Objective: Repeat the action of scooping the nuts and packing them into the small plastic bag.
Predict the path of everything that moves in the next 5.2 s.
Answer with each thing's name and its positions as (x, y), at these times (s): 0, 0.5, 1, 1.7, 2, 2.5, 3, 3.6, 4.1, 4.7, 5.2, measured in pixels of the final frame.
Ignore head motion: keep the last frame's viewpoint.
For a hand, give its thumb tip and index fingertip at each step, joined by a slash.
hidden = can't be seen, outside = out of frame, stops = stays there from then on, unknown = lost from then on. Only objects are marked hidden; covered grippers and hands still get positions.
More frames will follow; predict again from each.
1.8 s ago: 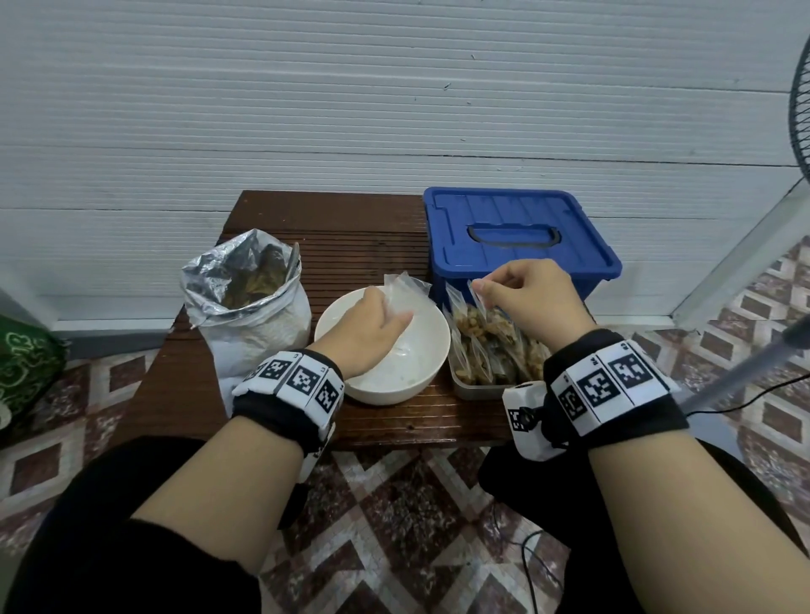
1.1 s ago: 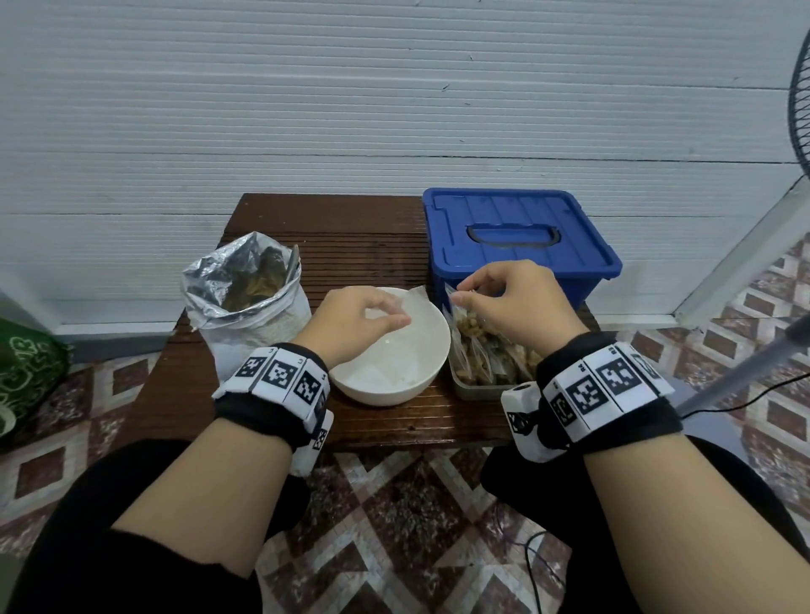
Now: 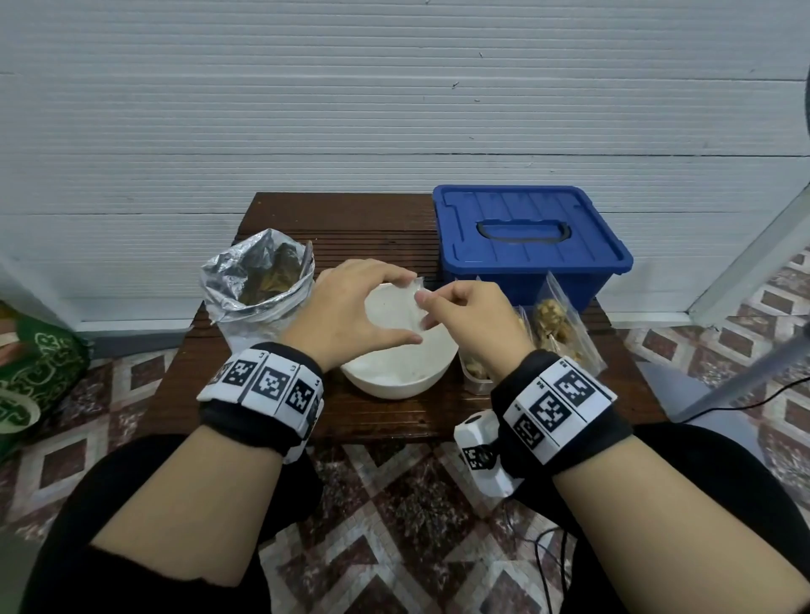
small clear zip bag: (396, 304) (380, 299) (380, 280) (197, 241) (206, 234) (195, 231) (202, 255) (223, 242) (194, 236) (197, 235) (203, 249)
metal spoon: (306, 260) (306, 260) (306, 260) (289, 262) (256, 272) (289, 256) (310, 195) (245, 184) (269, 212) (286, 256) (319, 200)
left hand: (430, 342)/(417, 283) (411, 319)/(405, 292) (406, 297)/(396, 265) (222, 223)/(213, 215) (246, 238)/(236, 236) (230, 237)/(215, 230) (239, 271)/(219, 247) (262, 249)/(247, 237) (226, 236)/(218, 238) (227, 238)/(220, 237) (238, 256)/(224, 246)
right hand: (419, 293)/(418, 317) (401, 290)/(401, 309) (448, 251)/(428, 269) (297, 246)/(303, 254) (276, 251)/(283, 258) (333, 204)/(326, 222) (388, 139)/(372, 165) (302, 119)/(287, 142) (321, 136)/(312, 156) (326, 205)/(320, 223) (385, 140)/(376, 165)

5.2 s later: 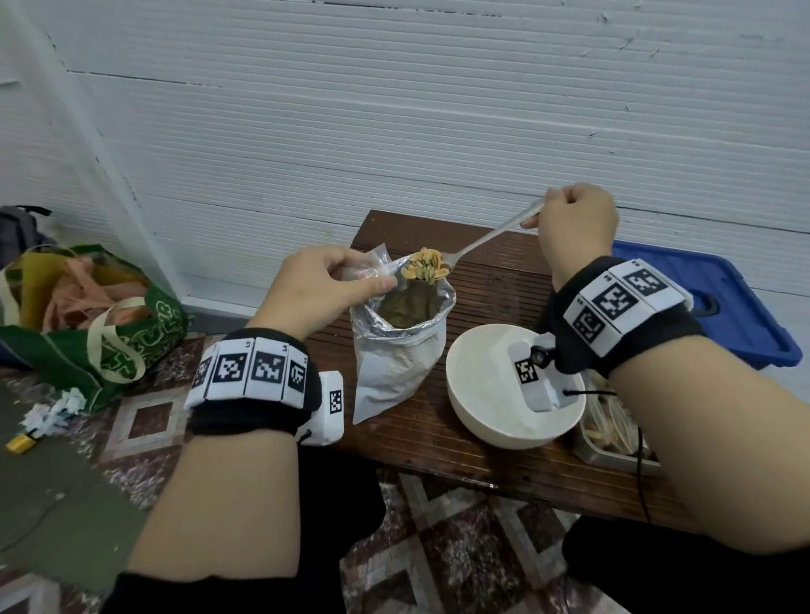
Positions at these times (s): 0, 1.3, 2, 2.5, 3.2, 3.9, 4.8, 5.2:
small clear zip bag: (367, 268) (364, 250) (365, 256) (376, 268) (382, 250) (390, 252) (587, 329) (651, 373)
metal spoon: (481, 241) (429, 291) (456, 275) (472, 235) (445, 198) (445, 291) stops
left hand: (397, 281)/(383, 268) (395, 258)/(380, 255) (395, 265)/(382, 259) (407, 283)/(389, 263) (414, 261)/(395, 251) (414, 231)/(410, 215) (606, 355)/(606, 289) (637, 392)/(638, 366)
right hand: (552, 192)/(532, 213) (437, 261)/(431, 273) (526, 230)/(502, 246) (551, 185)/(527, 208) (510, 130)/(486, 147) (456, 273)/(455, 295) (616, 300)/(605, 326) (663, 341)/(650, 369)

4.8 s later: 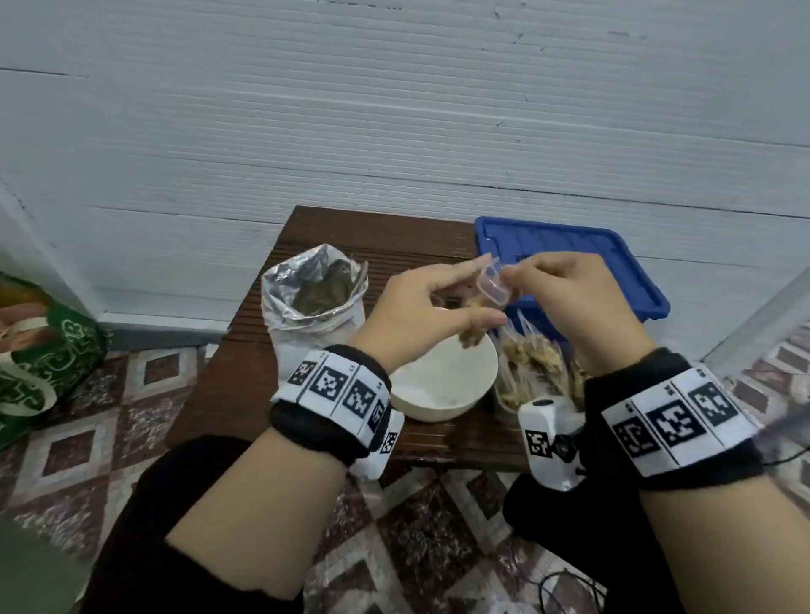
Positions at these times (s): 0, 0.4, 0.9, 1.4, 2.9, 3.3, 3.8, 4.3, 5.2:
small clear zip bag: (482, 299) (540, 333) (524, 329) (518, 332) (594, 298) (571, 333) (572, 334) (576, 339) hidden
prefilled zip bag of nuts: (587, 365) (587, 365) (600, 365) (592, 367) (622, 365) (622, 365) (622, 365) (622, 365) hidden
left hand: (498, 319)/(495, 261) (531, 351)/(528, 327) (528, 344)/(518, 328) (525, 344)/(514, 330) (516, 326)/(508, 311) (510, 327)/(510, 319) (501, 319)/(503, 314) (470, 308)/(467, 305) (432, 347)/(423, 340)
right hand: (503, 269)/(496, 294) (546, 302)/(538, 329) (570, 394)/(602, 405) (580, 342)/(591, 360) (603, 269)/(609, 286) (576, 309)/(586, 331) (566, 316)/(583, 328) (571, 303)/(591, 308) (494, 300)/(501, 298)

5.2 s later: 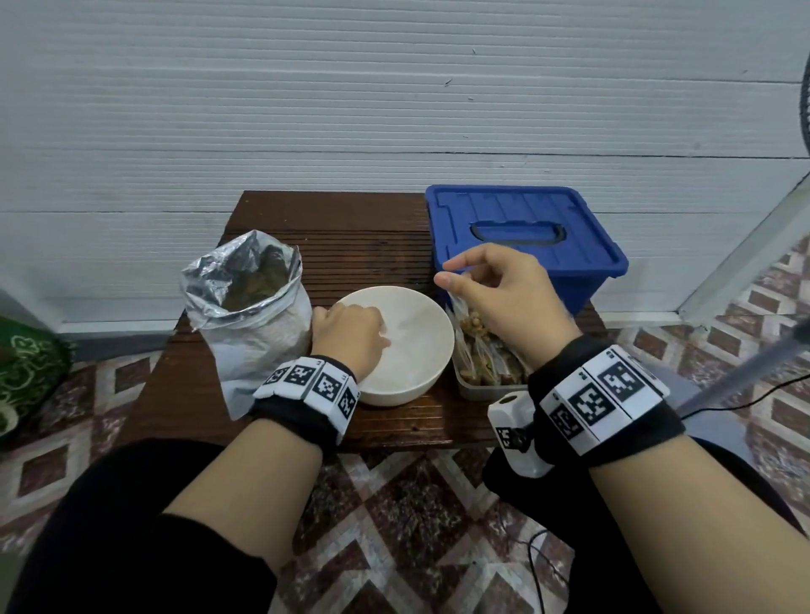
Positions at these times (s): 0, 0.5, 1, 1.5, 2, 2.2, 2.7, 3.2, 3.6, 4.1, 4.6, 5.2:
small clear zip bag: (390, 344) (397, 251) (412, 281) (409, 267) (414, 297) (411, 291) (329, 220) (157, 231) (173, 261) (170, 238) (175, 262) (161, 245)
metal spoon: (295, 265) (295, 265) (295, 265) (295, 265) (295, 265) (295, 265) (290, 266) (286, 267) (254, 281) (289, 263) (308, 198) (237, 148)
left hand: (389, 329)/(380, 322) (388, 247)/(388, 252) (405, 254)/(391, 242) (411, 260)/(370, 229) (450, 348)/(444, 274) (452, 326)/(432, 273) (375, 239)/(340, 193) (196, 213)/(162, 200) (221, 247)/(203, 242) (209, 239)/(184, 233) (220, 277)/(190, 248) (205, 242)/(197, 239)
right hand: (437, 274)/(445, 272) (410, 285)/(421, 294) (442, 286)/(431, 289) (438, 297)/(441, 274) (429, 299)/(437, 288) (440, 255)/(440, 278) (412, 241)/(403, 259) (275, 253)/(292, 256) (245, 262)/(261, 285) (340, 198)/(322, 229) (369, 136)/(348, 160) (302, 52)/(284, 76)

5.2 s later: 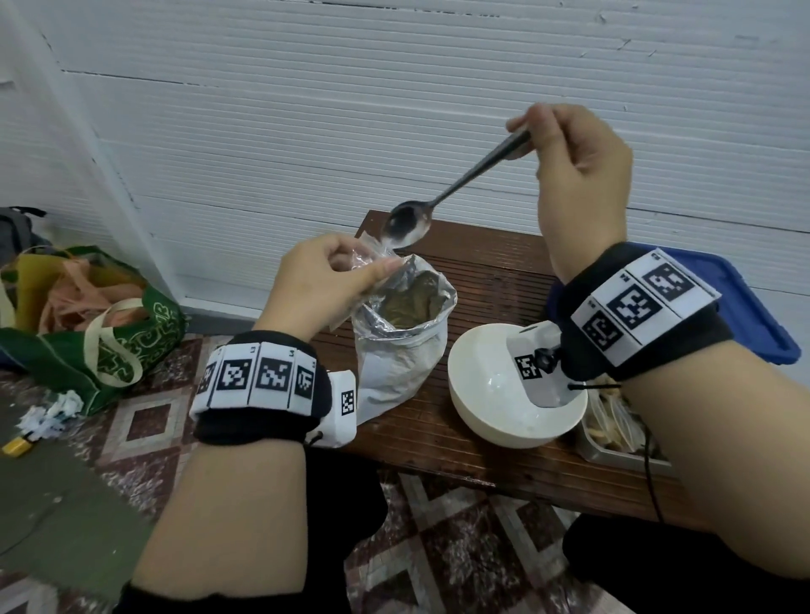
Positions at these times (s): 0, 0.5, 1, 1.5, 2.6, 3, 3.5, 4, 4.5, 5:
small clear zip bag: (362, 260) (370, 265) (367, 260) (381, 275) (367, 258) (372, 259) (369, 259) (379, 265) (387, 259) (367, 254)
metal spoon: (453, 189) (420, 299) (453, 282) (476, 245) (442, 266) (425, 289) (451, 281) (481, 233) (440, 207) (450, 266)
left hand: (407, 264)/(382, 257) (416, 277)/(391, 267) (406, 271)/(381, 258) (416, 296)/(392, 272) (403, 263)/(387, 260) (408, 265)/(390, 263) (403, 264)/(387, 259) (415, 279)/(392, 263) (422, 272)/(397, 259) (386, 233)/(373, 229)
right hand: (543, 117)/(514, 134) (417, 288)/(423, 304) (511, 232)/(488, 250) (547, 185)/(522, 206) (470, 211)/(454, 228) (430, 267)/(422, 288) (515, 237)/(493, 257) (556, 175)/(530, 197) (494, 129)/(471, 155) (512, 199)/(493, 223)

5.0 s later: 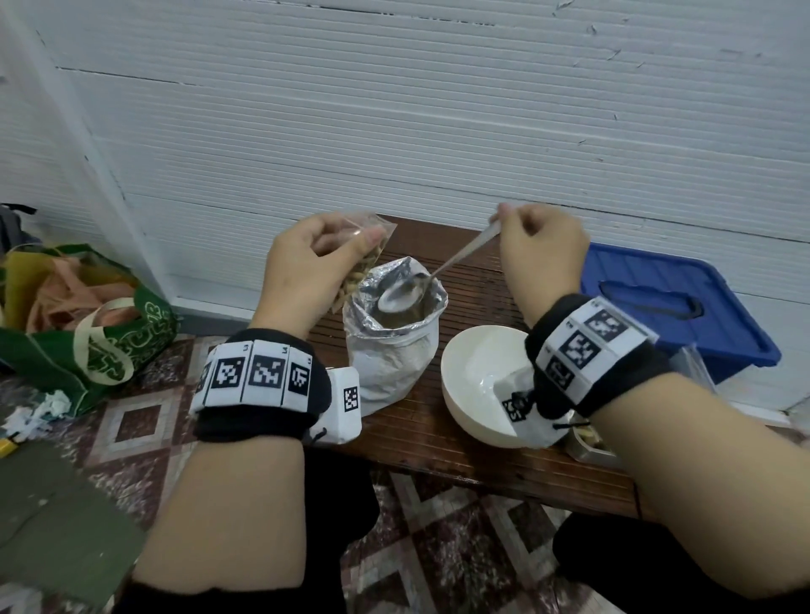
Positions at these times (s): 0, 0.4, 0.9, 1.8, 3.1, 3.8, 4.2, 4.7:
small clear zip bag: (362, 254) (392, 260) (507, 288) (578, 364) (754, 385) (783, 387) (719, 438) (717, 441)
metal spoon: (443, 267) (434, 292) (436, 291) stops
left hand: (381, 234)/(368, 230) (415, 236)/(409, 227) (528, 284)/(527, 254) (573, 378)/(569, 360) (587, 376)/(578, 360) (578, 373)/(574, 359) (577, 380)/(570, 366) (570, 380)/(563, 365)
right hand: (504, 203)/(485, 226) (436, 273)/(446, 291) (556, 251)/(532, 284) (597, 327)/(597, 347) (803, 358)/(794, 378) outside (737, 414)/(727, 443) (732, 407)/(722, 440)

